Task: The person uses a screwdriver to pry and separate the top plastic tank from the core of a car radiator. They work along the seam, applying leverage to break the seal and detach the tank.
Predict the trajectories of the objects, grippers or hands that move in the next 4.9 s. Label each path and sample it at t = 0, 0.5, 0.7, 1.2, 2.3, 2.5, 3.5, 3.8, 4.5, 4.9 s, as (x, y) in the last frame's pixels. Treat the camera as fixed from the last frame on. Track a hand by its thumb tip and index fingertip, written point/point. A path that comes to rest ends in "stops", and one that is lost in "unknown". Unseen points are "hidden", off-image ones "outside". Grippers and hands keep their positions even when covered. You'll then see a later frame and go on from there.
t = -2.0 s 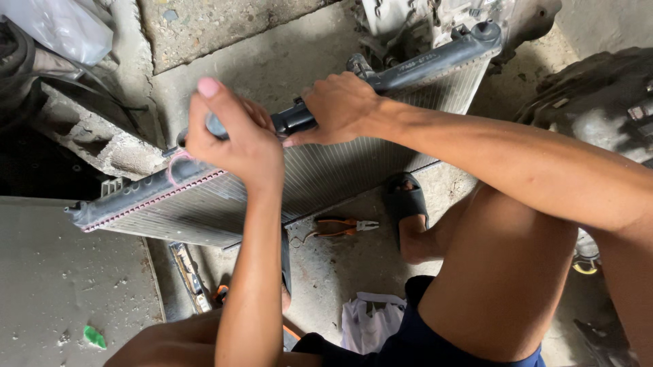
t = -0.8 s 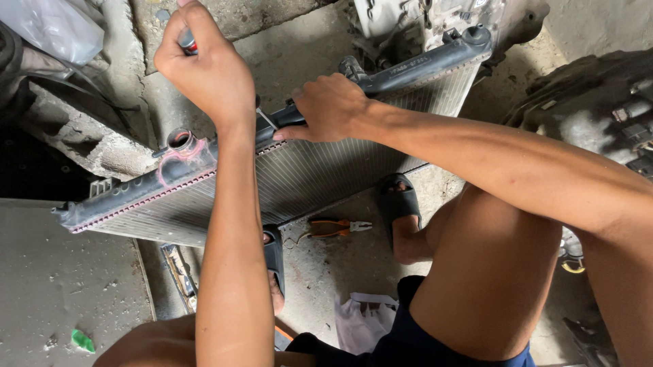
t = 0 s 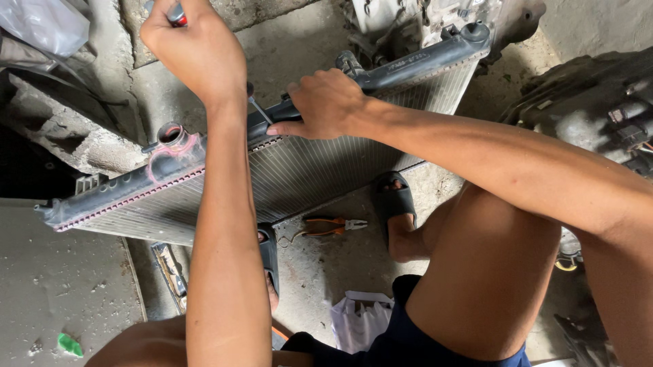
red and black screwdriver: (216, 67) (241, 83) (219, 99) (178, 69) (194, 45) (194, 38) (230, 60) (234, 62) (234, 61) (247, 56)
left hand: outside/(198, 26) outside/(203, 27) (153, 16)/(179, 55) (158, 12)/(199, 56) outside/(210, 41) outside/(210, 28) outside/(202, 20) outside/(199, 13) outside/(225, 16) (268, 49)/(251, 48)
right hand: (273, 139)/(315, 114) (280, 156)/(323, 131) (269, 146)/(306, 110) (273, 136)/(317, 110) (274, 140)/(324, 119) (271, 139)/(320, 117) (268, 137)/(322, 118) (271, 135)/(325, 121) (271, 131)/(326, 116) (288, 123)/(336, 104)

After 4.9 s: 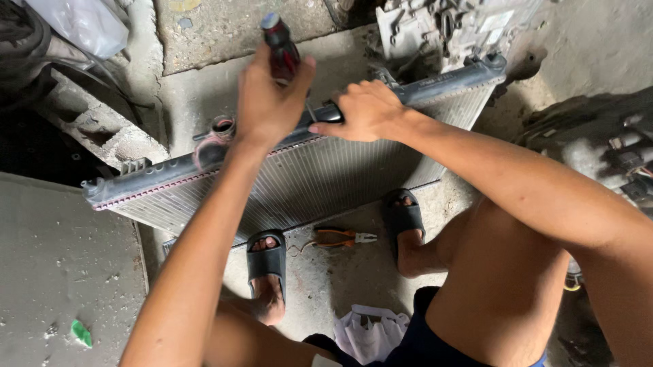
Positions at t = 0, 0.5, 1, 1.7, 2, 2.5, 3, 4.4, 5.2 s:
red and black screwdriver: (289, 66) (319, 55) (299, 80) (291, 80) (296, 75) (339, 62) (364, 111) (311, 47) (337, 59)
car radiator with black plastic tank: (309, 166) (311, 164) (307, 167) (306, 175) (307, 172) (292, 173) (295, 171) (321, 170) (292, 169)
left hand: (309, 62)/(292, 60) (334, 31)/(312, 13) (298, 19)/(304, 56) (288, 14)/(291, 51) (320, 40)/(318, 81) (367, 36)/(353, 70) (388, 87)/(368, 113) (333, 20)/(333, 56) (357, 33)/(352, 65)
right hand: (314, 132)/(358, 120) (335, 127)/(364, 105) (324, 136)/(355, 107) (312, 143)/(344, 122) (321, 143)/(352, 115) (347, 132)/(355, 121) (352, 120)/(361, 122) (335, 133)/(366, 117) (344, 130)/(354, 117)

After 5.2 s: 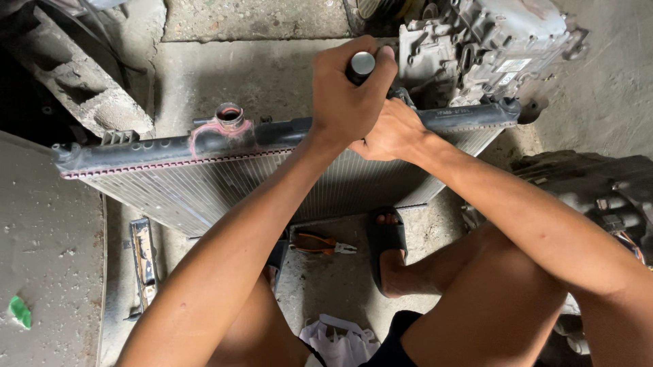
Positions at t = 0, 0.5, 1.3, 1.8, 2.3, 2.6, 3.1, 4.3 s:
red and black screwdriver: (359, 69) (334, 55) (366, 86) (320, 67) (367, 81) (384, 108) (399, 127) (354, 45)
car radiator with black plastic tank: (286, 168) (312, 174) (284, 171) (307, 172) (284, 170) (290, 169) (290, 169) (312, 179)
left hand: (386, 49)/(373, 79) (356, 9)/(352, 40) (393, 65)/(375, 95) (338, 14)/(335, 46) (397, 60)/(375, 88) (412, 93)/(388, 114) (419, 119)/(421, 134) (378, 31)/(377, 58)
right hand: (346, 140)/(358, 127) (336, 141)/(361, 116) (344, 140)/(361, 129) (335, 146)/(360, 114) (353, 138)/(355, 123) (342, 137)/(347, 115) (336, 148)/(347, 115) (334, 134)/(350, 113)

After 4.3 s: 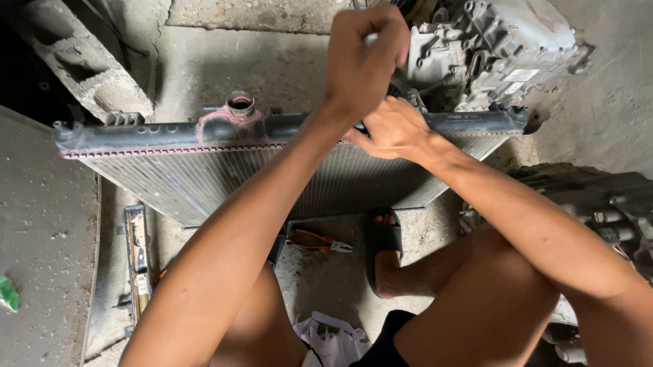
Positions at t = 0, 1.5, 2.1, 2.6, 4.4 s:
red and black screwdriver: (370, 43) (371, 32) (410, 112) (376, 43) hidden
car radiator with black plastic tank: (314, 175) (314, 176) (295, 163) (315, 177) (313, 168)
left hand: (395, 30)/(392, 57) (399, 20)/(391, 53) (434, 105)/(428, 117) (403, 22)/(396, 52) (397, 13)/(393, 38)
right hand: (339, 132)/(356, 111) (346, 141)/(374, 137) (363, 139)/(369, 130) (353, 135)/(363, 126) (338, 125)/(360, 112)

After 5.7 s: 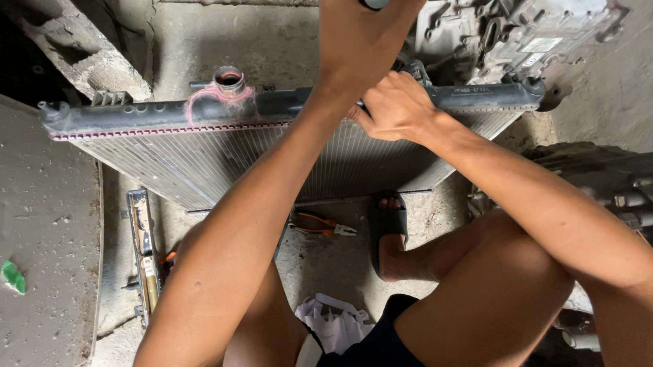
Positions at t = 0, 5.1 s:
red and black screwdriver: (373, 4) (351, 75)
left hand: outside/(399, 16) outside/(377, 1)
right hand: (342, 108)/(364, 93) (338, 85)/(366, 100)

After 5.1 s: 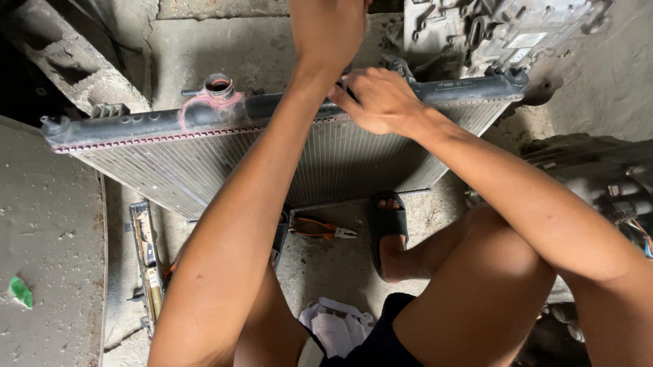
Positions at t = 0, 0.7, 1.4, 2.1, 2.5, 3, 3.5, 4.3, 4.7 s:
red and black screwdriver: (341, 80) (384, 32) (409, 50) (389, 37) (379, 31) (406, 56) (403, 46) (398, 30) (390, 53)
car radiator with black plastic tank: (308, 151) (283, 144) (287, 147) (312, 157) (280, 146) (287, 149) (307, 164) (277, 139) (293, 140)
left hand: outside/(362, 7) outside/(398, 38) (449, 18)/(418, 55) unknown
right hand: (329, 90)/(358, 103) (326, 97)/(349, 100) (336, 111)/(354, 107) (339, 108)/(368, 104) (361, 119)/(366, 113) (365, 121)/(369, 120) (362, 117)/(362, 108) (364, 116)/(361, 98) (359, 86)/(368, 58)

